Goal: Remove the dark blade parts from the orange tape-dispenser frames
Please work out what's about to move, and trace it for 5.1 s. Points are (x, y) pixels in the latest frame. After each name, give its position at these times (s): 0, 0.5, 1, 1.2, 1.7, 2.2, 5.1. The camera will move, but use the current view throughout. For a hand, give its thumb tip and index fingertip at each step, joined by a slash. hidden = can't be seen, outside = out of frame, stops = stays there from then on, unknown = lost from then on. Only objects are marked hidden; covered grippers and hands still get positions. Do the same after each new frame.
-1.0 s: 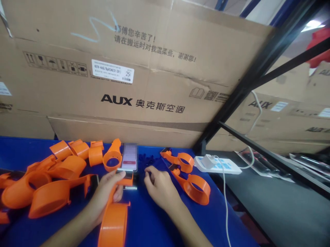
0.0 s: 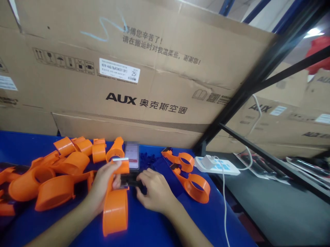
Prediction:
orange tape-dispenser frame: (115, 202) (117, 211) (118, 211) (111, 207) (108, 204) (118, 204) (75, 201)
silver metal blade: (120, 159) (126, 170) (130, 172) (142, 165) (128, 189) hidden hidden
left hand: (121, 160)/(117, 176) (126, 171)/(123, 181) (132, 176)/(132, 178) (120, 167)/(120, 175) (116, 163)/(114, 175) (113, 163)/(119, 171) unknown
right hand: (140, 187)/(138, 185) (140, 175)/(137, 175) (137, 173)/(136, 177) (149, 167)/(148, 169) (136, 189)/(136, 192) (121, 241)/(118, 183) (73, 200)/(79, 190)

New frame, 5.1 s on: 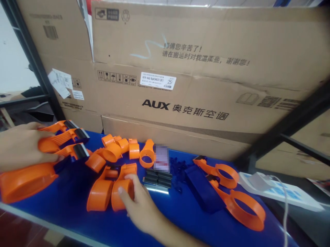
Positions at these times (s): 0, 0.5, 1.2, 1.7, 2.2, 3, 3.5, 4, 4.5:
orange tape-dispenser frame: hidden (80, 173) (137, 228) (121, 222) (136, 210) (161, 207) (167, 199) (161, 199) (159, 199)
orange tape-dispenser frame: hidden (99, 138) (156, 195) (135, 186) (113, 200) (116, 185) stops
orange tape-dispenser frame: hidden (100, 123) (153, 179) (130, 171) (115, 176) (103, 174) stops
dark blade cover: hidden (123, 151) (178, 220) (153, 203) (161, 189) (166, 166) (174, 165) (164, 169) (164, 167)
silver metal blade: hidden (128, 149) (186, 221) (159, 203) (165, 188) (166, 163) stops
dark blue plastic flap: hidden (113, 173) hidden hidden (156, 204) hidden hidden (164, 186) (163, 185)
right hand: (121, 186)/(123, 180) (140, 165)/(136, 157) (184, 237)/(170, 194) (145, 216)/(148, 188) (155, 199)/(155, 176) (165, 169)/(163, 155) (174, 165)/(173, 156) (168, 178)/(169, 177) (168, 178)/(174, 191)

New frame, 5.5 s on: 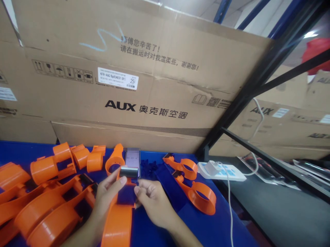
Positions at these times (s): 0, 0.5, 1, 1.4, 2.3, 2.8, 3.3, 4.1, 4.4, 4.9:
orange tape-dispenser frame: (118, 216) (116, 216) (114, 214) (117, 217) (115, 216) (121, 223) (124, 222) (119, 222) (118, 223) (117, 220)
dark blade cover: (129, 173) (128, 172) (122, 167) (128, 172) (126, 170) (131, 179) (129, 179) (129, 178) (130, 178) (127, 175)
dark blue plastic flap: (127, 194) (128, 193) (155, 173) (167, 175) (165, 174) hidden hidden hidden hidden hidden
left hand: (126, 174)/(125, 166) (124, 173)/(126, 166) (119, 170)/(120, 169) (123, 174)/(123, 171) (122, 172)/(121, 171) (130, 180)/(128, 173) (129, 177)/(127, 182) (128, 172)/(126, 188) (128, 174)/(127, 182) (127, 173)/(126, 182)
right hand: (133, 184)/(139, 198) (133, 182)/(135, 196) (151, 171)/(149, 168) (168, 166)/(165, 163) (165, 168)/(165, 159) (136, 191)/(133, 169) (138, 187)/(135, 176) (138, 187)/(134, 173) (145, 178)/(143, 188) (151, 170)/(152, 159)

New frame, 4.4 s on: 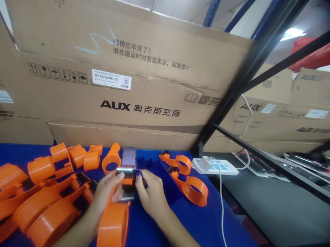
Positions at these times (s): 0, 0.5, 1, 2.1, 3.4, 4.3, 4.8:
orange tape-dispenser frame: (113, 215) (113, 213) (117, 214) (113, 211) (115, 221) (102, 206) (105, 212)
dark blade cover: (125, 174) (123, 171) (128, 174) (134, 186) hidden hidden hidden
silver metal blade: (125, 169) (122, 167) (124, 170) (120, 167) (129, 175) (124, 197) hidden
left hand: (123, 170)/(122, 178) (122, 169)/(122, 178) (124, 172)/(124, 177) (120, 168)/(118, 177) (132, 180)/(132, 177) (104, 163)/(110, 159) (113, 167)/(117, 163)
right hand: (139, 173)/(138, 182) (146, 166)/(148, 156) (131, 181)/(126, 170) (143, 195)/(144, 197) (133, 176)/(133, 177) (130, 190)/(128, 192) (158, 166)/(161, 153)

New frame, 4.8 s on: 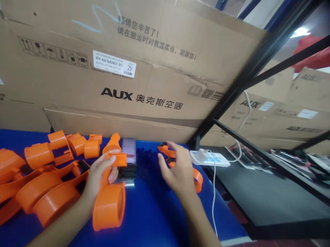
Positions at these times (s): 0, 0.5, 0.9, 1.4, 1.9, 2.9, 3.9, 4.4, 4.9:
orange tape-dispenser frame: (109, 197) (109, 197) (110, 197) (110, 196) (111, 197) (110, 197) (112, 200) (115, 201) (137, 197)
stack of dark blue plastic flaps: (159, 167) (161, 167) (162, 166) (163, 167) (162, 168) (161, 168) (162, 167) (163, 175) (163, 175)
left hand: (115, 156)/(119, 152) (117, 156)/(120, 156) (117, 156)/(120, 152) (118, 156)/(121, 154) (118, 157)/(121, 152) (119, 157)/(121, 152) (120, 158)/(123, 154) (125, 160)/(127, 155) (136, 169)/(132, 153)
right hand: (159, 156)/(163, 144) (162, 172)/(164, 152) (164, 170)/(168, 152) (160, 177)/(166, 165) (151, 184)/(161, 171) (152, 181)/(166, 178) (159, 182)/(161, 183) (138, 170)/(136, 162) (138, 158)/(134, 157)

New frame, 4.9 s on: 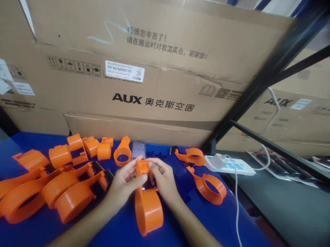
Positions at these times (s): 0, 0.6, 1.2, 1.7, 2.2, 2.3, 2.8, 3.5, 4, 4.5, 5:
orange tape-dispenser frame: (147, 202) (133, 197) (135, 234) (70, 217) hidden hidden hidden hidden hidden hidden hidden
orange tape-dispenser frame: (77, 197) (79, 199) (75, 180) (73, 170) (82, 178) (85, 184) (114, 201) (128, 202) (135, 195) (134, 199) (154, 197)
orange tape-dispenser frame: (62, 185) (62, 185) (65, 170) (67, 159) (71, 167) (70, 173) (87, 190) (76, 183) (78, 175) (79, 174) (80, 173)
left hand: (146, 173)/(142, 157) (98, 187)/(99, 158) (70, 176)/(74, 168) (68, 162)/(72, 156) (77, 174)/(82, 164) (77, 178)/(85, 166) (99, 212)/(101, 183) (92, 197)/(96, 195) (91, 189)/(94, 186) (109, 185)/(115, 174) (146, 183)/(140, 158)
right hand: (149, 161)/(144, 160) (135, 187)/(126, 179) (131, 217)/(130, 219) (76, 219)/(84, 202) (107, 189)/(104, 189) (131, 176)/(119, 181) (142, 172)/(134, 167) (152, 167)/(138, 160) (153, 162)/(136, 157) (154, 169)/(141, 158) (152, 158)/(149, 153)

